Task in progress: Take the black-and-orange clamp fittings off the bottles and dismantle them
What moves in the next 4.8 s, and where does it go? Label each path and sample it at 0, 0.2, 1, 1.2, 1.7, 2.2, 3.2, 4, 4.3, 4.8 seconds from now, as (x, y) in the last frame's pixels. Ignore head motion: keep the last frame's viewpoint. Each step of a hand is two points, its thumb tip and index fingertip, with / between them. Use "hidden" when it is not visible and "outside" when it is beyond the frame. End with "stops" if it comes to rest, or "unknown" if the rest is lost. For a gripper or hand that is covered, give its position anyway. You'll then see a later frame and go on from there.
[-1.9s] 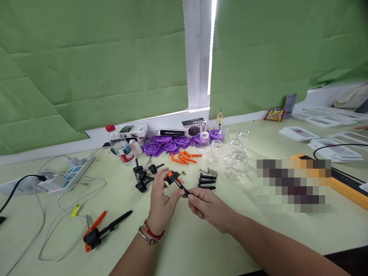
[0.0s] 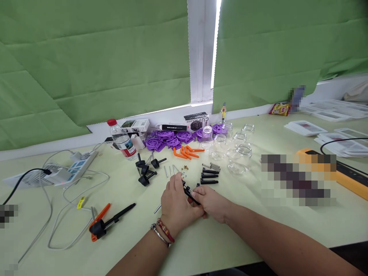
black round pump body with metal tube: hidden hidden hidden hidden hidden hidden (146, 168) (165, 182) (159, 183) (159, 183)
orange plastic lever: hidden hidden hidden hidden hidden hidden (143, 163) (163, 178) (153, 190) (153, 190)
black plastic spout: (191, 195) (191, 195) (184, 187) (184, 186) (183, 185) (184, 184) (165, 176) (194, 195) (196, 192) (193, 193)
left hand: (195, 201)/(181, 173) (195, 200)/(182, 174) (192, 190)/(174, 169) (191, 189)/(174, 169) (188, 187)/(175, 169) (188, 186)/(175, 171) (173, 178)/(156, 164) (186, 196)/(173, 186) (184, 187)/(186, 179) (189, 183)/(194, 189)
right hand: (190, 193)/(190, 202) (189, 191)/(190, 201) (199, 188)/(199, 196) (192, 185)/(186, 181) (191, 185)/(182, 185) (191, 183)/(182, 183) (188, 196)/(177, 188) (199, 198)/(203, 208) (201, 193)/(197, 194) (197, 191)/(193, 194)

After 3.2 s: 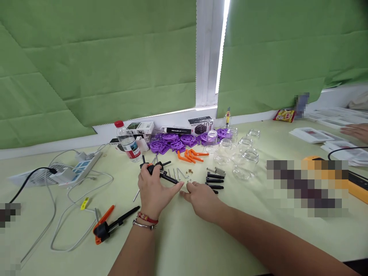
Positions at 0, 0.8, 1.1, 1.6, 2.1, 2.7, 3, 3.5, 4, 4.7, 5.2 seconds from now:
black round pump body with metal tube: (151, 170) (170, 185) (164, 186) stops
orange plastic lever: (149, 165) (169, 181) (159, 193) stops
black plastic spout: (170, 179) (200, 199) (202, 197) (199, 197) (206, 189) (204, 193) stops
left hand: (179, 181)/(162, 167) (191, 200)/(178, 190) (190, 191)/(192, 183) (194, 187)/(200, 193) (193, 191)/(195, 188) (188, 190)/(188, 184) (190, 188)/(190, 185) (200, 192)/(198, 189) (196, 198)/(196, 187) (194, 191)/(191, 179) (189, 183)/(189, 176)
right hand: (193, 200)/(182, 192) (205, 203)/(209, 214) (207, 198)/(203, 199) (204, 195)/(199, 198) (211, 182)/(211, 188) (209, 197)/(215, 204) (208, 195)/(206, 193) (219, 175)/(215, 177) (213, 165)/(214, 169) (196, 195)/(193, 201) (194, 190)/(192, 193)

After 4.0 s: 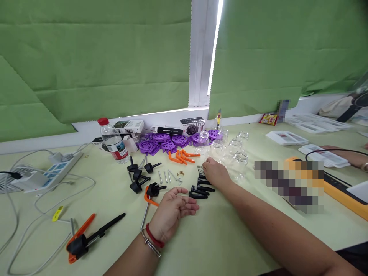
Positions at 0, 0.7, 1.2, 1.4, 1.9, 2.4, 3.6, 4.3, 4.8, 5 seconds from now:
black round pump body with metal tube: (154, 189) (154, 189) (154, 189) (154, 189) (154, 189) (154, 190) (150, 178) (142, 172) (148, 179) (151, 178)
orange plastic lever: (147, 199) (147, 199) (147, 199) (147, 199) (147, 199) (153, 203) (145, 193) (142, 186) (150, 191) (152, 189)
left hand: (188, 203)/(187, 191) (185, 195)/(182, 182) (181, 187)/(180, 178) (183, 188)/(182, 178) (182, 187)/(183, 181) (151, 184)/(145, 196) (151, 182)/(156, 176) (142, 177)/(146, 171) (154, 174)/(154, 175) (155, 174)/(156, 172)
right hand: (205, 167)/(205, 171) (188, 199)/(184, 206) (186, 194)/(183, 197) (188, 191)/(186, 195) (205, 172)/(206, 177) (205, 171)/(206, 176) (175, 180)/(169, 179) (167, 178)/(167, 176) (157, 177)/(155, 182) (156, 183)/(154, 178)

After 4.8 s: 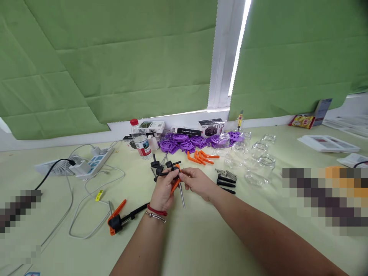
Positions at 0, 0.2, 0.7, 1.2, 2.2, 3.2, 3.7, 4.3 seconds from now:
black round pump body with metal tube: (173, 173) (176, 173) (124, 171) (140, 171) (144, 169) stops
orange plastic lever: (175, 184) (177, 182) (194, 159) (201, 153) (208, 154) stops
black round pump body with metal tube: (115, 223) (115, 223) (115, 223) (115, 223) (157, 214) (181, 194) (185, 193) (178, 193)
orange plastic lever: (118, 210) (118, 210) (118, 210) (118, 210) (172, 199) (184, 196) (190, 197) (192, 210)
black plastic spout: (139, 210) (139, 210) hidden hidden (162, 196) hidden hidden (204, 179)
left hand: (178, 170)/(177, 170) (179, 169)/(179, 168) (132, 165)/(124, 164) (153, 175)/(145, 167) (163, 212)/(165, 204) (192, 203)/(180, 180) (198, 199)/(184, 182) (187, 197)/(185, 186)
right hand: (180, 173)/(177, 177) (180, 178)/(177, 174) (195, 161)/(197, 161) (206, 156)/(205, 155) (204, 206)/(198, 195) (207, 204)/(214, 219) (201, 227)/(209, 238) (222, 187)/(215, 194)

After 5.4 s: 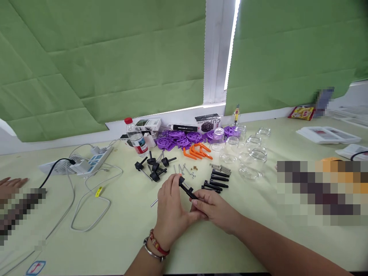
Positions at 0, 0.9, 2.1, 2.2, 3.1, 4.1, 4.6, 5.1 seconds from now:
black plastic spout: (188, 191) (188, 195) (188, 194) (188, 194) (188, 194) (187, 194) (185, 194) (181, 198)
left hand: (197, 208)/(182, 175) (195, 200)/(180, 180) (195, 199)/(178, 180) (195, 199)/(178, 180) (195, 199)/(178, 180) (193, 199)/(178, 179) (194, 200)/(175, 180) (189, 204)/(170, 182)
right hand: (191, 201)/(196, 209) (195, 196)/(190, 192) (200, 196)/(192, 196) (199, 196)/(192, 196) (200, 197)/(194, 198) (198, 197)/(194, 200) (204, 189)/(198, 189) (208, 185)/(203, 186)

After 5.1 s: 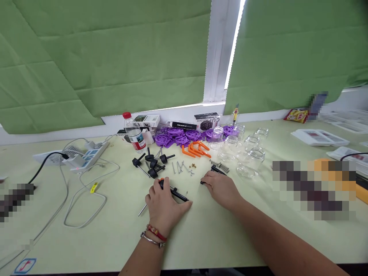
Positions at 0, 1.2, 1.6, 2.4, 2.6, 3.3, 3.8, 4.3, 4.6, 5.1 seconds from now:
orange plastic lever: (162, 180) (160, 181) (161, 181) (165, 179) (161, 179) (156, 190) stops
black plastic spout: (179, 195) (180, 195) (181, 193) (185, 190) (193, 194) (200, 187) (204, 180) (207, 178) stops
left hand: (188, 201)/(168, 179) (187, 199)/(167, 179) (186, 196)/(167, 178) (175, 191)/(171, 177) (169, 188)/(168, 175) (193, 172)/(199, 180) (197, 179)/(200, 178) (193, 180)/(194, 176) (190, 176)/(193, 176) (190, 177)/(191, 174)
right hand: (207, 182)/(201, 184) (198, 184)/(196, 182) (196, 186)/(189, 176) (192, 195)/(194, 197) (199, 198)/(203, 202) (209, 188)/(200, 183) (214, 180)/(205, 177) (215, 177)/(210, 175) (216, 175)/(212, 176) (214, 180)/(210, 178)

